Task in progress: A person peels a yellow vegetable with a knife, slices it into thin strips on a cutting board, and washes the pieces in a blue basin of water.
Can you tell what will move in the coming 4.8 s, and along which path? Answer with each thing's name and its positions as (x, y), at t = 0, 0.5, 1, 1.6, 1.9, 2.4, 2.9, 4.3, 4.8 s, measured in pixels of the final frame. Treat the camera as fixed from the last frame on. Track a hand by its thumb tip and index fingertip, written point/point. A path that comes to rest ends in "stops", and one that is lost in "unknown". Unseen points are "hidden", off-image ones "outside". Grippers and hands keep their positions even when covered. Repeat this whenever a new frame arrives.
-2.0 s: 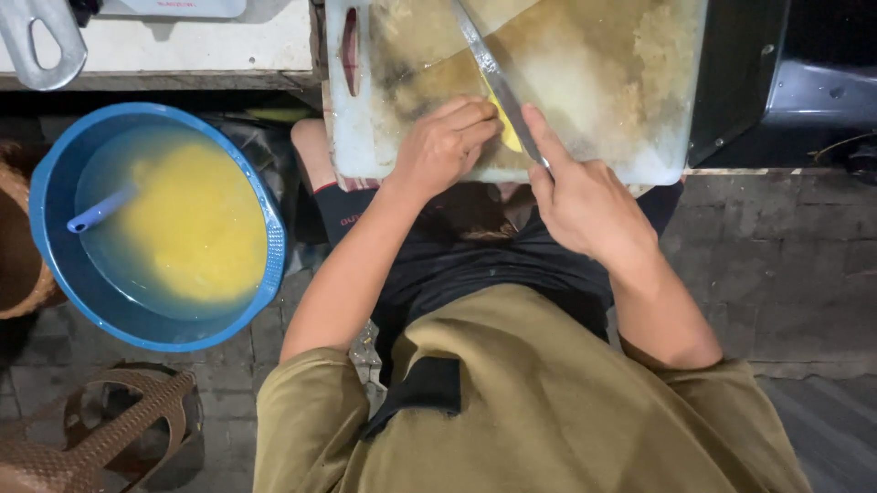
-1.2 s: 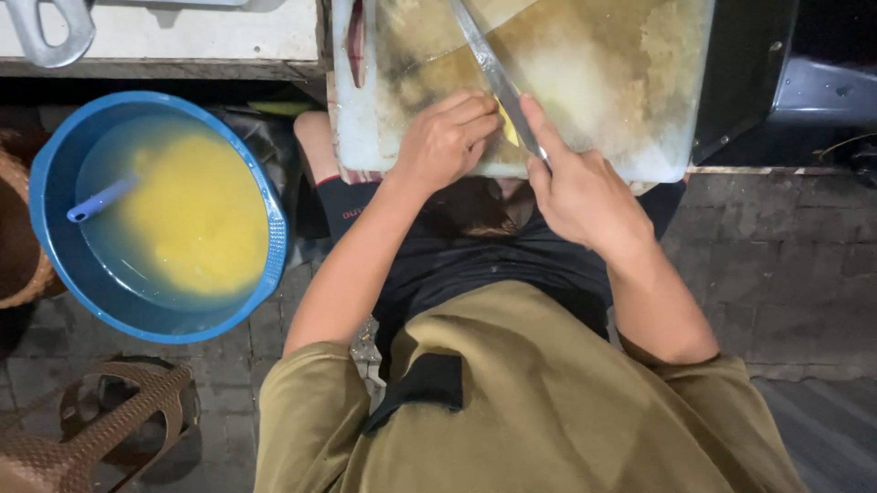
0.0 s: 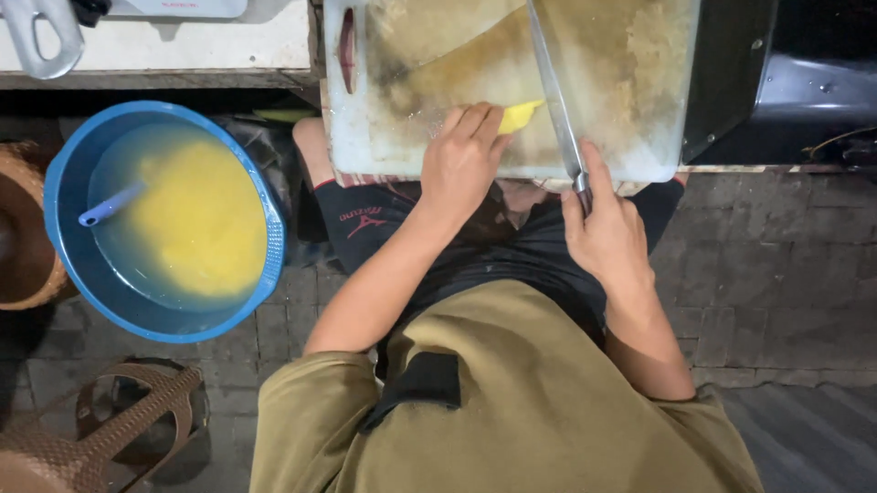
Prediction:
large kitchen knife: (560, 116) (533, 120) (524, 122) (506, 98) (496, 90) (501, 98) (493, 88) (490, 101) (478, 86)
small yellow vegetable slice: (513, 118) (497, 122) (495, 124) (498, 125) (496, 128) (499, 128) (501, 127) (494, 130) (490, 131)
left hand: (509, 140)/(500, 113) (490, 144)/(482, 118) (493, 142)/(490, 118) (491, 141)/(498, 120) (493, 140)/(500, 121) (497, 139)/(497, 117) (499, 135)/(492, 126) (493, 140)/(486, 130) (490, 141)/(482, 129)
right hand: (569, 195)/(584, 143) (547, 194)/(552, 145) (542, 196)/(539, 145) (540, 172)/(524, 116) (525, 165)/(513, 111) (534, 171)/(529, 107) (524, 150)/(515, 86) (519, 167)/(509, 97) (500, 144)/(491, 79)

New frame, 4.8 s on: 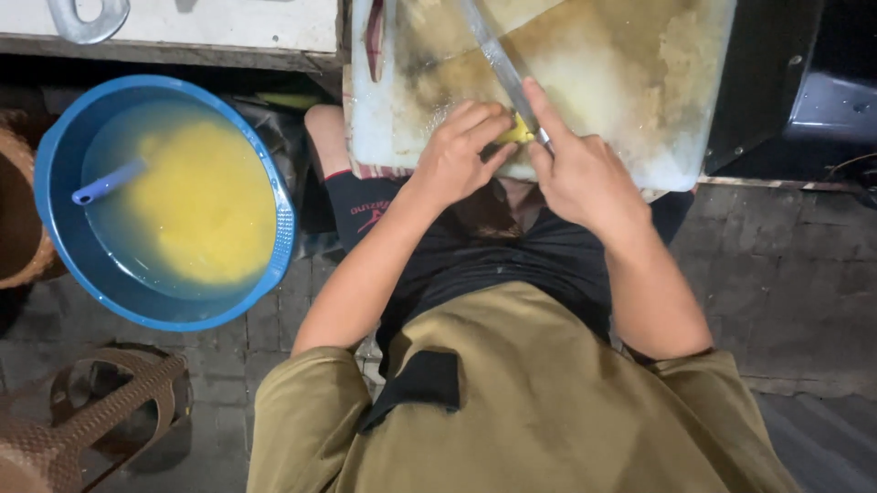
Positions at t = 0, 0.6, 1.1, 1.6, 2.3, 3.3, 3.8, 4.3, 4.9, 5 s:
large kitchen knife: (514, 85) (504, 85) (500, 95) (498, 99) (492, 99) (624, 179) (549, 166) (501, 123) (334, 270) (330, 238)
small yellow vegetable slice: (517, 131) (520, 127) (537, 116) (532, 112) (533, 113) (533, 121) hidden hidden (162, 218) hidden
left hand: (518, 141)/(511, 129) (512, 142)/(508, 133) (509, 143)/(509, 137) (505, 142)/(502, 138) (505, 138)/(497, 134) (505, 62)/(495, 13) (558, 101)/(545, 56) (519, 73)/(509, 39) (121, 214)/(152, 205) (128, 196)/(172, 206)
right hand: (532, 146)/(527, 78) (523, 149)/(517, 78) (523, 167)/(516, 102) (521, 179)/(518, 117) (511, 170)/(509, 107) (637, 251)/(649, 201) (543, 211)/(558, 165) (501, 203)/(521, 158) (376, 296)/(344, 268) (395, 280)/(365, 244)

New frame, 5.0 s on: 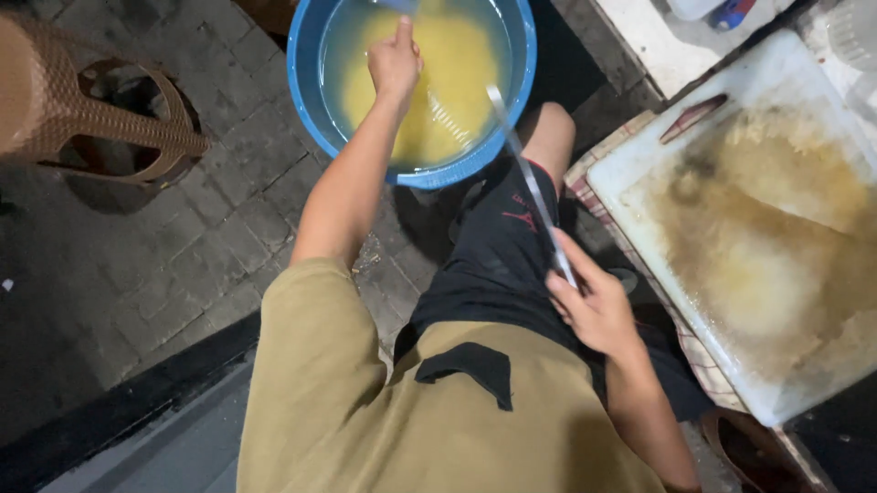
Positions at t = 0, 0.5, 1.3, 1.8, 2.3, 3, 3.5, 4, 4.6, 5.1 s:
large kitchen knife: (539, 203) (638, 224) (641, 237) (641, 236) (647, 238) (693, 256) (796, 324) (774, 328) (765, 333) (790, 282)
large yellow vegetable slice: hidden hidden (376, 87) (386, 93) (383, 67) (363, 54) (618, 100) (759, 276) (750, 276) (747, 275)
left hand: (404, 19)/(418, 57) (451, 77)/(444, 48) (371, 111)/(370, 74) (387, 114)/(392, 82) (389, 78)/(374, 51) (365, 62)/(360, 55) (611, 101)/(605, 100) (731, 314)/(730, 300) (727, 300)/(746, 281) (726, 306)/(740, 279)
right hand: (553, 278)/(555, 232) (624, 296)/(654, 249) (621, 305)/(652, 263) (620, 306)/(649, 265) (625, 308)/(655, 267) (658, 323)/(696, 287) (748, 379)/(811, 366) (734, 384)/(773, 354) (738, 383)/(764, 347) (752, 332)/(785, 294)

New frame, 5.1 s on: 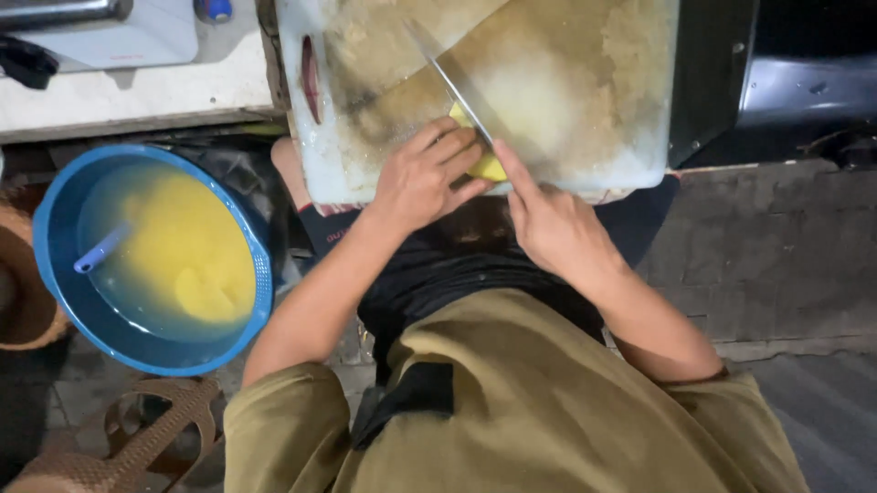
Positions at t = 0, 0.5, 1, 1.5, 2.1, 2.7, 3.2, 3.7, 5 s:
large kitchen knife: (486, 134) (495, 153) (497, 156) (505, 172) (495, 146) (493, 163) (487, 156) (475, 156) (467, 143)
left hand: (495, 182)/(479, 153) (495, 185)/(475, 152) (491, 185)/(472, 154) (494, 178)/(475, 151) (491, 184)/(471, 156) (490, 174)/(471, 153) (488, 181)/(469, 156) (478, 177)/(466, 159) (475, 181)/(463, 162)
right hand: (513, 198)/(496, 146) (526, 218)/(513, 156) (534, 233)/(525, 177) (538, 238)/(519, 189) (530, 219)/(524, 171) (524, 230)/(508, 185) (526, 219)/(512, 167) (516, 226)/(497, 174) (506, 210)/(492, 161)

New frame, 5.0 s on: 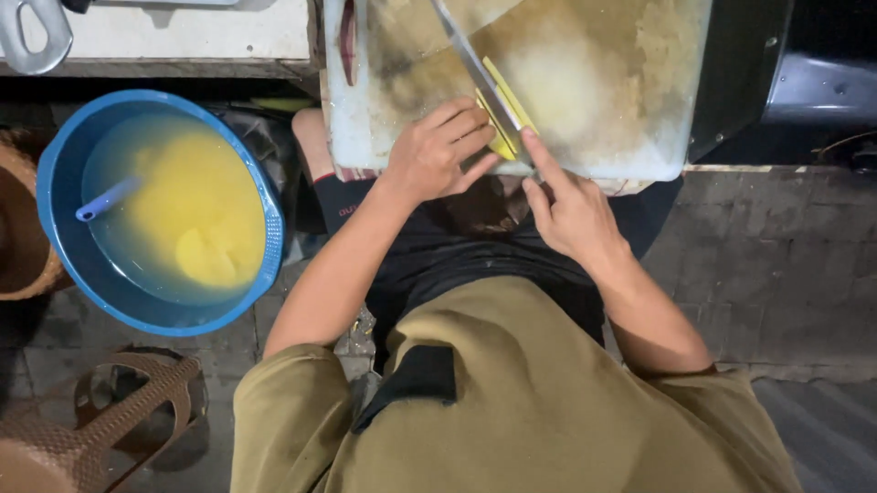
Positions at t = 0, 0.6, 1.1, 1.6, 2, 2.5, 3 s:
large kitchen knife: (500, 112) (509, 140) (497, 104) (502, 137) (524, 119) (613, 130) (562, 149)
large yellow vegetable slice: (504, 118) (509, 114) (498, 117) (507, 112) (501, 120) (525, 114) (507, 127)
left hand: (502, 154)/(492, 134) (497, 143)/(492, 133) (488, 139)/(491, 134) (485, 133)/(490, 129) (488, 136)/(488, 124) (523, 140)/(514, 91) (497, 150)/(478, 118)
right hand: (530, 185)/(524, 132) (541, 214)/(528, 162) (530, 186)/(523, 133) (538, 206)/(524, 153) (544, 197)/(546, 137) (610, 216)/(636, 161) (577, 222)/(579, 169)

